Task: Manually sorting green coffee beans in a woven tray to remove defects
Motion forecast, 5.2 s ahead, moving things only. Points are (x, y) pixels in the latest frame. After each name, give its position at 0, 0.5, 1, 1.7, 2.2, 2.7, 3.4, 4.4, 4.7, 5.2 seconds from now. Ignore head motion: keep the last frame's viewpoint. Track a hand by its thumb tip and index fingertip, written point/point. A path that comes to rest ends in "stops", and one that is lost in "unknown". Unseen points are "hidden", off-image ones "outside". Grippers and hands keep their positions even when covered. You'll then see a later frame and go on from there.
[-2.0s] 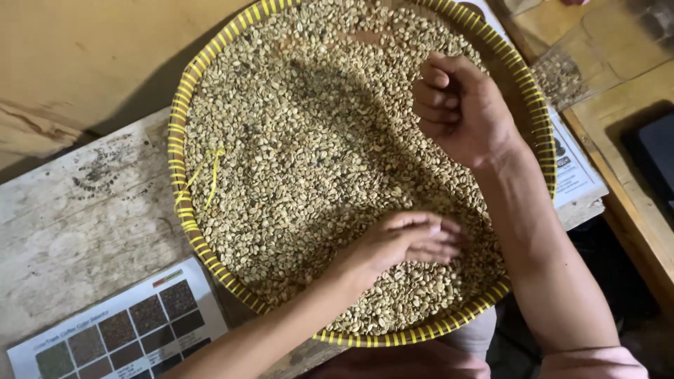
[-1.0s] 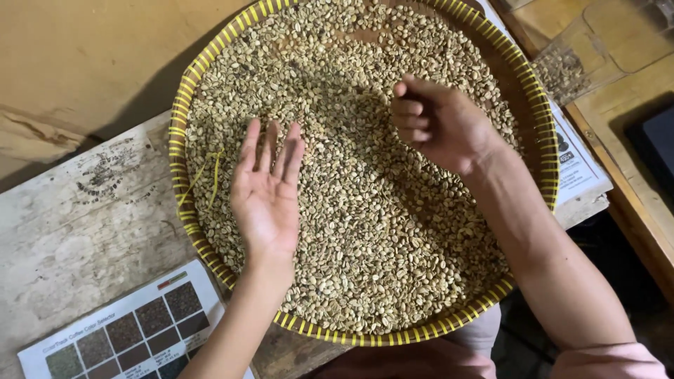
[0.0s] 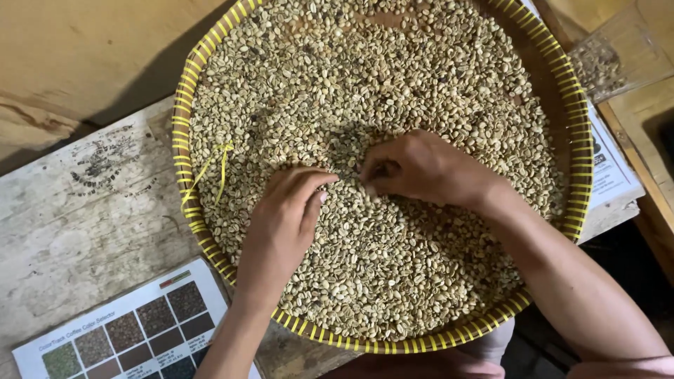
handful of defective coffee beans: hidden hidden hidden hidden hidden (371, 188) (438, 107) (577, 61) hidden hidden
left hand: (316, 200)/(332, 182) (310, 209)/(332, 167) (327, 210)/(332, 186) (337, 210)/(340, 192) (328, 193)/(331, 180) (341, 197)/(347, 192) (300, 186)/(306, 163) (316, 186)/(319, 163) (326, 194)/(322, 168) (330, 197)/(326, 175)
right hand: (375, 189)/(366, 179) (379, 162)/(369, 155) (370, 183)/(355, 181) (373, 184)/(359, 177) (372, 169)/(355, 177) (358, 159)/(339, 184) (448, 54)/(420, 54) outside/(614, 32) outside outside

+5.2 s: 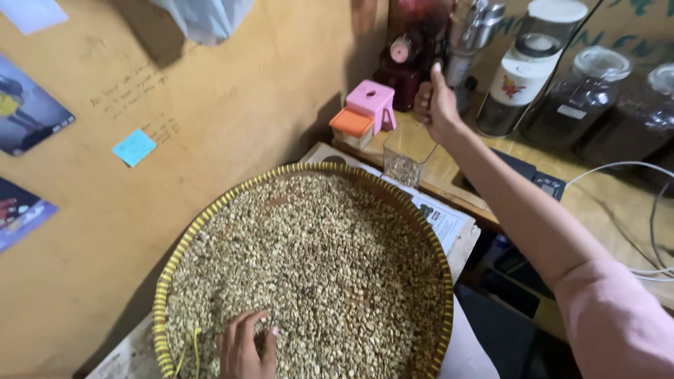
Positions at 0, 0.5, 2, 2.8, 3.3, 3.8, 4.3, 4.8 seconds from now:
pile of green coffee beans: (302, 282) (302, 282) (307, 283) (312, 300) (311, 303) (314, 301) (309, 293) (307, 302)
left hand: (275, 328)/(267, 314) (276, 325)/(268, 313) (283, 329)/(273, 310) (251, 300)/(225, 291) (342, 351)/(311, 300) (297, 289)/(263, 265) (231, 250)/(229, 237) (312, 322)/(290, 284)
right hand: (436, 65)/(432, 96) (430, 68)/(418, 97) (355, 312)/(333, 241) (307, 348)/(283, 311) (349, 317)/(327, 292) (306, 309)/(290, 252) (267, 293)/(234, 258) (331, 326)/(310, 277)

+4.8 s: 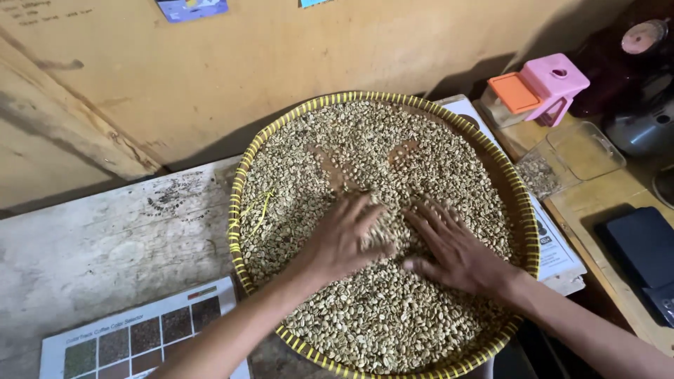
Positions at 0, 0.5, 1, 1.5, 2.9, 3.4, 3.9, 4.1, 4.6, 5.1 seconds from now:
left hand: (401, 255)/(384, 208) (377, 245)/(367, 192) outside/(361, 251) (331, 238)/(357, 173) (377, 227)/(365, 186) (387, 215)/(376, 173) (333, 188)/(310, 164) (338, 169)/(321, 152) (400, 286)/(389, 217) (337, 209)/(314, 174)
right hand: (401, 269)/(402, 214) (397, 255)/(395, 194) (403, 375)/(393, 257) (383, 267)/(383, 177) (370, 264)/(370, 213) (410, 268)/(406, 215) (353, 220)/(347, 175) (356, 279)/(348, 225) (393, 252)/(401, 196) (369, 244)/(377, 189)

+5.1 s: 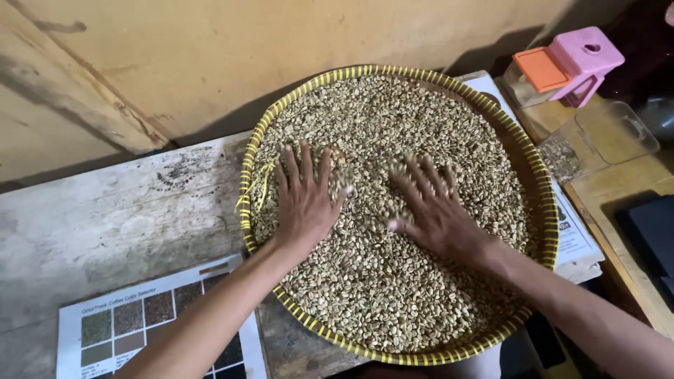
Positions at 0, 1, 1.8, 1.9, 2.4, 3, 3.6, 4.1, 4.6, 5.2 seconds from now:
pile of green coffee beans: (391, 211) (389, 204) (391, 208) (392, 209) (396, 208) (403, 208) (408, 205) (400, 207) (396, 210) (391, 213)
left hand: (348, 187)/(324, 149) (376, 193)/(368, 175) (324, 184)/(301, 159) (318, 186)/(294, 163) (400, 181)/(379, 153) (327, 211)/(306, 184) (397, 171)/(403, 151) (313, 132)/(322, 129) (351, 138)/(379, 146) (422, 226)/(400, 179)
right hand: (381, 222)/(390, 166) (400, 256)/(394, 216) (407, 245)/(385, 223) (409, 250)/(394, 226) (419, 226)/(417, 197) (430, 218)/(426, 193) (474, 191)/(472, 168) (443, 159)/(460, 129) (399, 199)/(387, 167) (414, 191)/(412, 153)

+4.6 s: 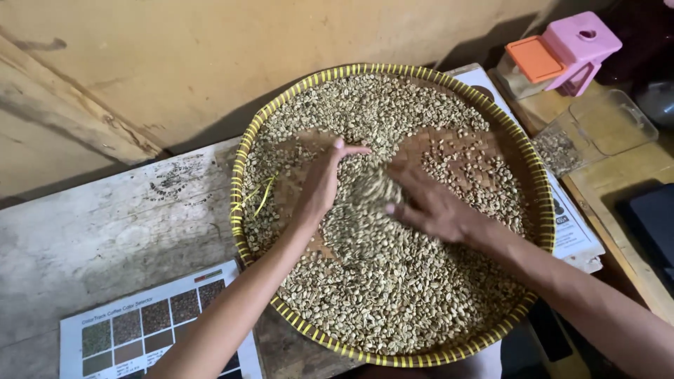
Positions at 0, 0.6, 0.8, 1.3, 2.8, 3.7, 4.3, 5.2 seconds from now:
pile of green coffee beans: (383, 216) (381, 218) (380, 217) (379, 217) (378, 206) stops
left hand: (336, 145)/(367, 150) (409, 232)/(388, 184) (367, 175)/(352, 140) (335, 141)/(325, 119) (346, 205)/(356, 194) (340, 204)/(349, 197) (344, 207)/(348, 200) (357, 220)/(354, 208)
right hand: (384, 206)/(374, 173) (403, 195)/(401, 156) (394, 160)/(398, 118) (338, 235)/(334, 183) (398, 182)/(389, 166) (370, 230)/(365, 222) (370, 229)/(369, 221) (379, 216)/(370, 221)

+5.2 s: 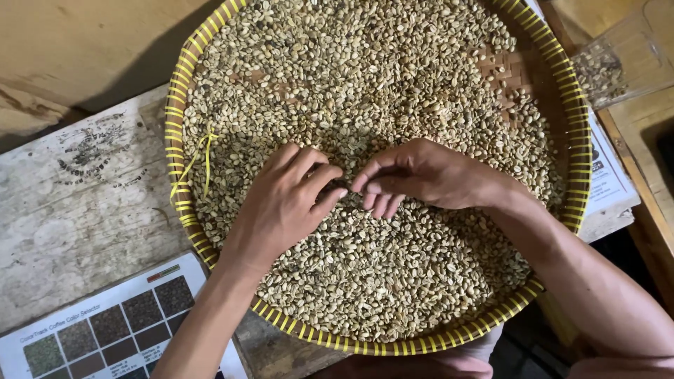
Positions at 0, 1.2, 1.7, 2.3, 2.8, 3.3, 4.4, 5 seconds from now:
left hand: (341, 195)/(337, 178) (344, 200)/(331, 195) (322, 177)/(325, 170) (330, 181)/(331, 169) (371, 261)/(353, 200) (330, 174)/(324, 158) (334, 183)/(335, 171) (341, 184)/(342, 170)
right hand: (371, 196)/(359, 200) (414, 117)/(387, 115) (385, 142)/(395, 128) (389, 144)/(403, 132) (386, 198)/(381, 180) (390, 242)/(369, 180) (408, 170)/(402, 154) (383, 192)/(369, 189)

